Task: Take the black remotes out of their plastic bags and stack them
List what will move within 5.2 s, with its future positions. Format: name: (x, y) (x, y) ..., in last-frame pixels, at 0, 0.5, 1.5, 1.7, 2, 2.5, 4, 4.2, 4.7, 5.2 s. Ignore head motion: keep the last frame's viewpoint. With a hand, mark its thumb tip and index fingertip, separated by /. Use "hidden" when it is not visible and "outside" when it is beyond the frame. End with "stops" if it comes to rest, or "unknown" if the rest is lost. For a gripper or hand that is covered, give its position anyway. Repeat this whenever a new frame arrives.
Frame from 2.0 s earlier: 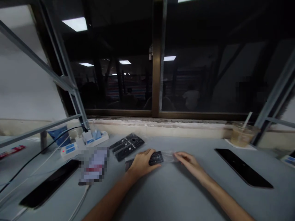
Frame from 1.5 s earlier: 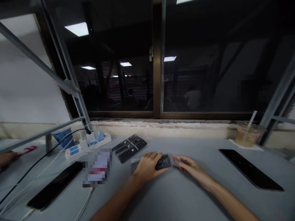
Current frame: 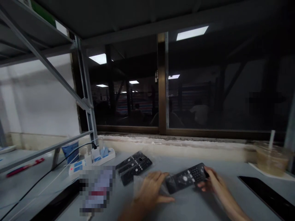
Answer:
black remote: (186, 178) (200, 166) (194, 171) (190, 172) stops
black remote: (137, 170) (137, 170) (137, 170) (137, 170) (137, 170) (138, 169) (155, 184) (155, 183) (167, 173) (197, 167)
clear plastic bag: (158, 186) (158, 189) (162, 192) (162, 190) (160, 188) (161, 197) stops
clear plastic bag: (139, 169) (139, 169) (139, 169) (139, 169) (139, 169) (140, 167) (159, 184) (158, 183) (157, 174) (153, 176)
left hand: (173, 200)/(168, 175) (163, 183)/(160, 186) (176, 204)/(175, 194) (173, 195)/(175, 190) (167, 189)/(167, 189) (141, 174)/(139, 162) (170, 195)/(167, 173) (169, 192)/(168, 173) (158, 181)/(160, 167) (156, 172)/(155, 176)
right hand: (204, 166)/(200, 167) (215, 166)/(211, 164) (186, 173)/(180, 166) (171, 186)/(166, 187) (171, 189)/(168, 190) (170, 195)/(166, 195) (178, 183)/(175, 183) (178, 177)/(177, 186) (185, 170)/(184, 170) (212, 163)/(212, 159)

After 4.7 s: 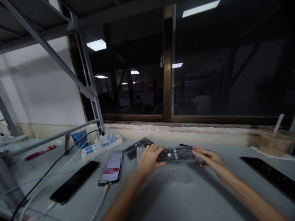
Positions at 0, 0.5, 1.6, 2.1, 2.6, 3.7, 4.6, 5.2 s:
black remote: (174, 154) (202, 149) hidden hidden (195, 160) (192, 154) stops
clear plastic bag: (165, 155) (161, 156) (173, 164) (174, 164) (173, 163) (169, 168) (162, 164) (159, 167)
left hand: (165, 161)/(167, 150) (163, 153)/(162, 157) (188, 170)/(184, 163) (196, 170)/(193, 161) (190, 171)/(185, 163) (189, 183)/(185, 168) (180, 165)/(176, 157) (170, 164)/(167, 162)
right hand: (192, 151)/(189, 152) (217, 145)/(217, 142) unknown

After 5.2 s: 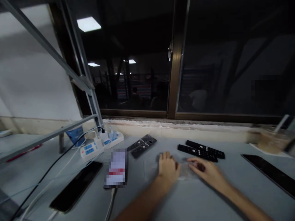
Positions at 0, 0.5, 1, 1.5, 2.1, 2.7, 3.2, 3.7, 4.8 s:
black remote: (144, 147) (144, 147) (144, 147) (144, 148) (148, 147) (169, 160) (171, 160) (173, 164) (223, 150)
clear plastic bag: (146, 146) (146, 146) (146, 146) (146, 146) (149, 145) (173, 158) (176, 159) (178, 163) (164, 153)
left hand: (177, 162)/(173, 160) (175, 157)/(173, 159) (171, 155)/(170, 156) (154, 150)/(152, 144) (155, 148)/(154, 138) (182, 165)/(182, 148) (183, 169)/(184, 149) (187, 175)/(189, 154) (174, 153)/(169, 148)
right hand: (190, 165)/(187, 162) (191, 163)/(186, 155) (187, 175)/(180, 170) (190, 174)/(182, 163) (196, 163)/(189, 155) (201, 155)/(196, 151) (201, 156)/(193, 159) (197, 164)/(192, 164) (239, 143)/(237, 144)

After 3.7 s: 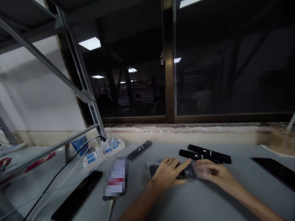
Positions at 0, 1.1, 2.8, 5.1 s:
black remote: (173, 171) (224, 154) (200, 162) (203, 161)
clear plastic bag: (177, 170) (162, 159) (168, 173) (168, 173)
left hand: (188, 183)/(189, 160) (173, 159)/(168, 154) (135, 184)/(135, 166) (80, 206)/(64, 197)
right hand: (198, 170)/(194, 170) (241, 146)/(240, 146) (206, 169)/(204, 156) (212, 170)/(208, 158)

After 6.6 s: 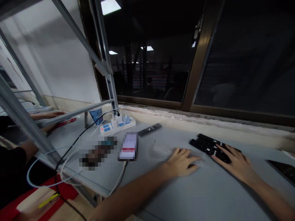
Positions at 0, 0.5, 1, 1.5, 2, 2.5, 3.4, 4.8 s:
black remote: (150, 130) (150, 129) (154, 127) (184, 143) (186, 145) (187, 146) (194, 146) (190, 145)
clear plastic bag: (151, 129) (152, 129) (156, 126) (189, 142) (190, 146) (188, 146) (193, 146) (191, 145)
left hand: (199, 168)/(199, 159) (161, 132)/(155, 124) (155, 131)/(154, 123) (178, 147)/(183, 137) (181, 150)/(185, 139) (183, 152)/(186, 141) (185, 150)/(193, 138) (180, 147)/(192, 139)
right hand: (214, 156)/(218, 145) (213, 155)/(217, 145) (215, 155)/(215, 147) (222, 144)/(213, 140) (217, 151)/(210, 149) (211, 153)/(204, 150) (216, 151)/(208, 154) (211, 152)/(205, 152)

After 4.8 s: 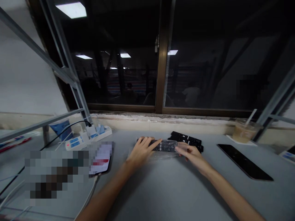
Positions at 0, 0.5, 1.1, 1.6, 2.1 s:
black remote: (160, 145) (178, 144) (199, 142) (189, 144) (171, 147)
clear plastic bag: (161, 145) (151, 143) (143, 150) (141, 147) (134, 141)
left hand: (152, 149)/(161, 140) (141, 141)/(147, 135) (152, 160)/(153, 145) (146, 150)/(146, 144) (134, 142)/(138, 136)

